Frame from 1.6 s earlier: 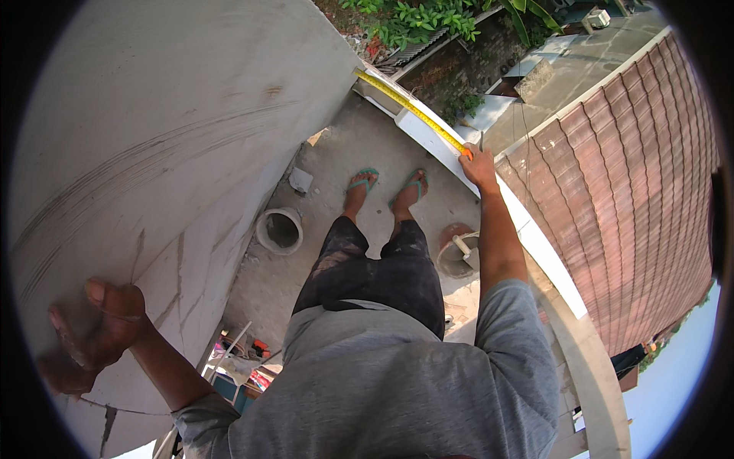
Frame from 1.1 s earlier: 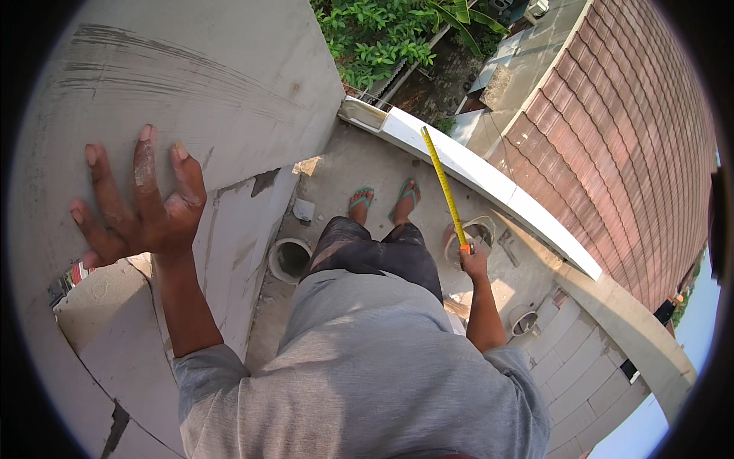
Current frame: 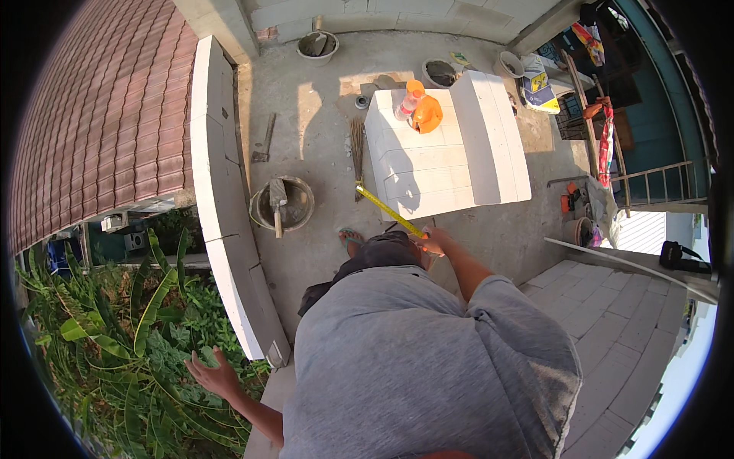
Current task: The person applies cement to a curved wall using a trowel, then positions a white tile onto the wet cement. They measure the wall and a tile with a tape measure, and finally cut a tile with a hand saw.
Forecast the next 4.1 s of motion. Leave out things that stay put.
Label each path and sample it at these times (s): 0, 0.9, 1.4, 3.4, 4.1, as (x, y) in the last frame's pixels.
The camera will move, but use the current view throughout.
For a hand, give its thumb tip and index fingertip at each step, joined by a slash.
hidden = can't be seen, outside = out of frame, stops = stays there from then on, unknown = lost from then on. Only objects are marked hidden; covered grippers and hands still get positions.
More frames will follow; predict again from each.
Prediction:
orange and black tape measure: (425, 239) (415, 324) (425, 346) (515, 319) (559, 265)
left hand: (213, 350)/(192, 354) (240, 308)/(230, 301) (247, 291)/(238, 287) (497, 183)/(473, 174) (490, 152)/(473, 152)
right hand: (417, 247)/(421, 235) (410, 319)/(415, 318) (430, 335)/(430, 337) (515, 313)/(512, 316) (559, 260)/(558, 260)

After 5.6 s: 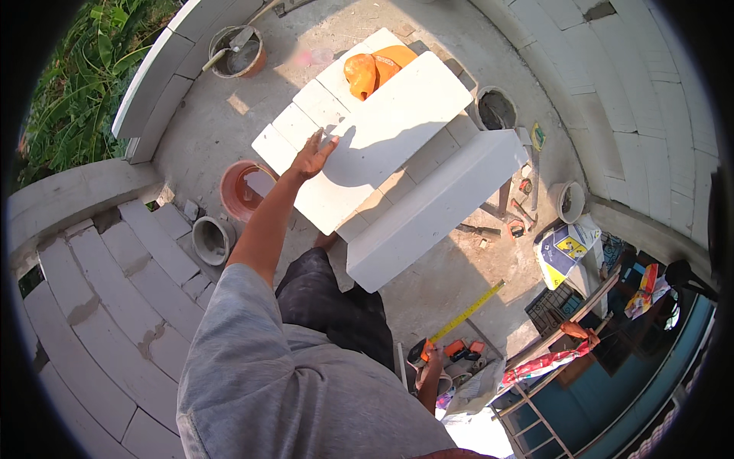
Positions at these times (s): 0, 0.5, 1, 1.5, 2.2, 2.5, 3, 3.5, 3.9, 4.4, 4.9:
orange and black tape measure: (424, 351) (465, 303) (534, 174) (535, 173) (533, 165) (532, 148) (475, 107) (447, 222) (434, 219) (419, 215) (404, 212)
white concrete block: (384, 140) (370, 144) stops
white concrete block: (438, 207) (438, 207) (438, 210) (442, 210) (447, 212) (448, 206) (379, 190) (384, 187) (383, 181) (382, 185) (364, 168)
left hand: (337, 141)/(318, 130) (339, 271)/(325, 238) (377, 294)/(345, 250) (381, 280)/(365, 253) (388, 287)/(357, 255) (387, 283)/(350, 250) (314, 245)/(289, 215) (269, 210)/(272, 207) (263, 202)/(273, 197) (266, 204)/(280, 205) (235, 219)/(243, 218)
right hand: (429, 349)/(431, 341) (480, 298)/(483, 287) (547, 161)/(540, 154) (557, 161)/(544, 151) (555, 157)/(546, 144) (553, 138)/(544, 128) (515, 85)/(493, 75) (461, 214)/(460, 215) (465, 199)/(470, 202) (497, 135)/(497, 139) (466, 128)/(466, 125)

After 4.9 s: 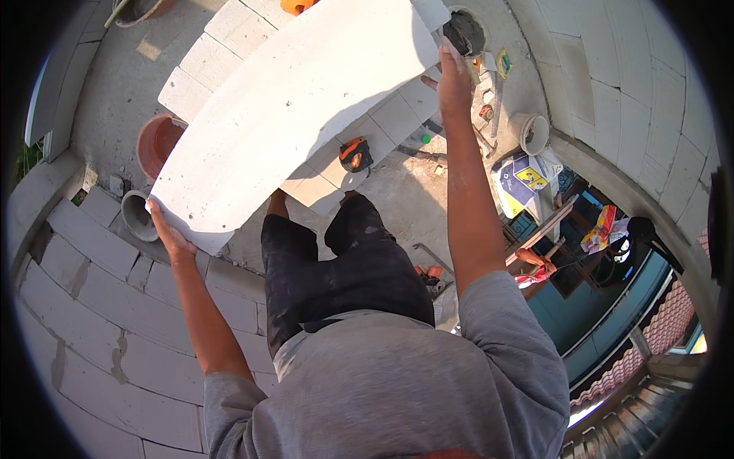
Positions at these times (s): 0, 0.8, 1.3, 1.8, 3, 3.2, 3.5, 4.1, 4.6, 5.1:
orange and black tape measure: (356, 154) (364, 156) (348, 225) (367, 281) (432, 247) (436, 249) (455, 257) (416, 306) (311, 321) (296, 270)
white concrete block: (300, 106) (277, 100) stops
hand saw with orange handle: (444, 163) (444, 163) (444, 163) (444, 163) (447, 155) (471, 197) (500, 226) (467, 214) (477, 182) (520, 125)
left hand: (150, 202)/(162, 192) (287, 275)/(271, 271) (286, 227)/(302, 224) (342, 265)/(346, 259) (419, 254)/(408, 251) (421, 256)/(411, 254) (445, 261)/(432, 253) (418, 310)/(417, 264) (331, 297)/(325, 277) (302, 214)/(297, 220)
right hand: (442, 51)/(438, 47) (336, 180)/(350, 146) (316, 236)/(328, 195) (409, 235)/(414, 227) (471, 186)/(471, 183) (477, 213)/(477, 214) (498, 243)/(491, 243) (419, 289)/(428, 252) (446, 267)/(453, 218) (489, 205)/(487, 184)

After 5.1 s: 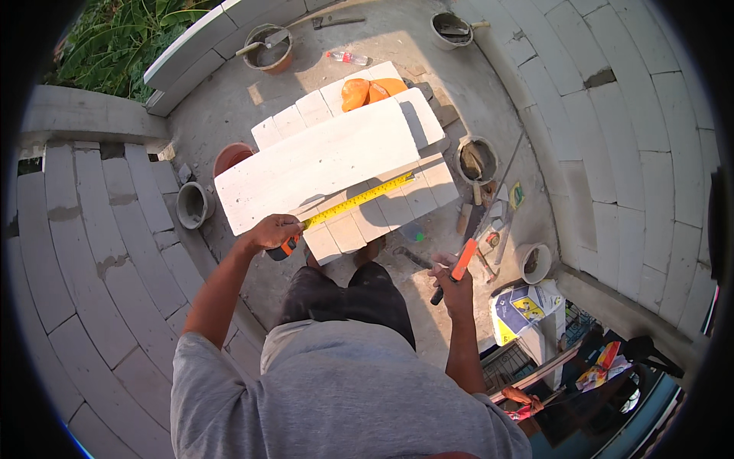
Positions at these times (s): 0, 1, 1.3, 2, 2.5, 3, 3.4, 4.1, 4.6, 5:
orange and black tape measure: (283, 244) (298, 169) (299, 167) (299, 167) (300, 172) (342, 236) (335, 249) (322, 230) stops
hand saw with orange handle: (482, 218) (380, 188) (370, 185) (361, 180) (359, 179) (356, 175) (362, 178) (363, 181) (371, 191) (374, 202)
left hand: (304, 227)/(300, 235) (311, 150)/(303, 153) (309, 148)/(301, 150) (309, 148)/(302, 149) (312, 152)/(306, 154) (356, 217)/(349, 219) (347, 237)/(339, 235) (272, 190)/(232, 187) (247, 190)/(234, 194) (244, 192)/(235, 195)
right hand: (436, 267)/(441, 255) (400, 258)/(402, 262) (385, 245)/(390, 248) (372, 235)/(382, 244) (366, 232)/(377, 240) (362, 232)/(376, 241) (370, 240)/(384, 249) (374, 242)/(384, 248) (382, 253)/(386, 257) (385, 264)/(388, 265)

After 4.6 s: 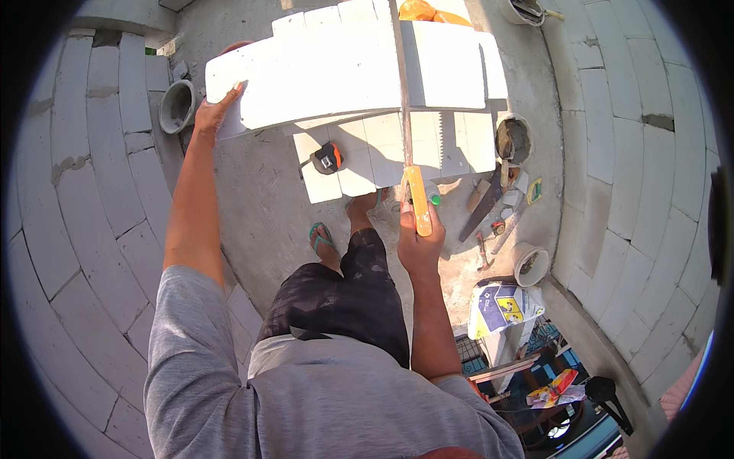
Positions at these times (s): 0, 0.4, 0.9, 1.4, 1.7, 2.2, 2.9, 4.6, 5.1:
hand saw with orange handle: (406, 124) (405, 142) (401, 151) (402, 152) (403, 145) (406, 157) (402, 89) (400, 72) (406, 86)
left hand: (240, 88)/(223, 95) (235, 91)/(225, 98) (232, 91)/(222, 99) (232, 91)/(220, 98) (233, 92)/(222, 100) (233, 94)/(224, 105) (241, 95)/(227, 104) (365, 29)/(341, 13) (370, 30)/(346, 16)
right hand: (405, 208)/(407, 214) (404, 223)/(406, 225) (399, 230)/(403, 234) (400, 236)/(404, 234) (405, 228)/(409, 228) (407, 240)/(411, 241) (414, 169)/(416, 174) (409, 143)/(417, 143) (411, 166)/(418, 167)

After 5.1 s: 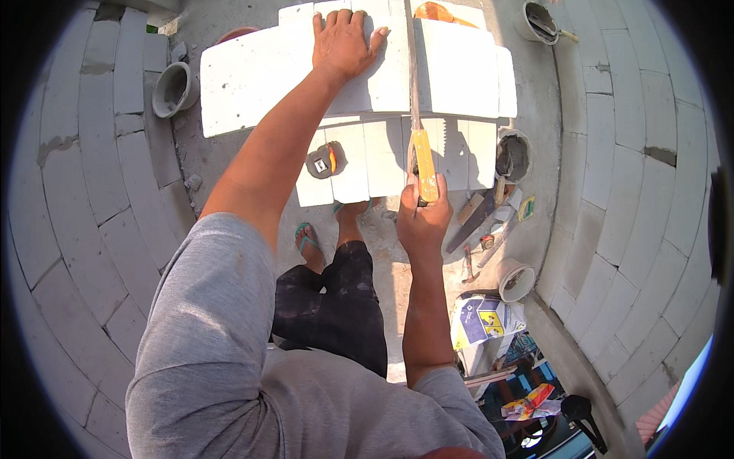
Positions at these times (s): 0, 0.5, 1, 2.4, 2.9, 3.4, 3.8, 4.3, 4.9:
white concrete block: (350, 75) (344, 71) (350, 81) (364, 51) (341, 56) stops
hand saw with orange handle: (415, 98) (562, 43) (507, 46) (572, 87) (428, 61) (424, 68) (419, 167) (416, 149) (530, 73)
left hand: (382, 31)/(357, 14) (302, 20)/(274, 4) (189, 66)/(221, 83) (242, 64)/(205, 21) (340, 80)/(324, 14) (339, 76)/(324, 16) (335, 80)/(323, 15) stops
right hand: (411, 184)/(419, 185) (534, 104)/(528, 103) (489, 46)/(494, 65) (518, 165)/(511, 171) (422, 171)/(429, 189) (414, 179)/(419, 193) (409, 280)/(413, 282) (411, 267)/(412, 269) (498, 180)/(497, 187)

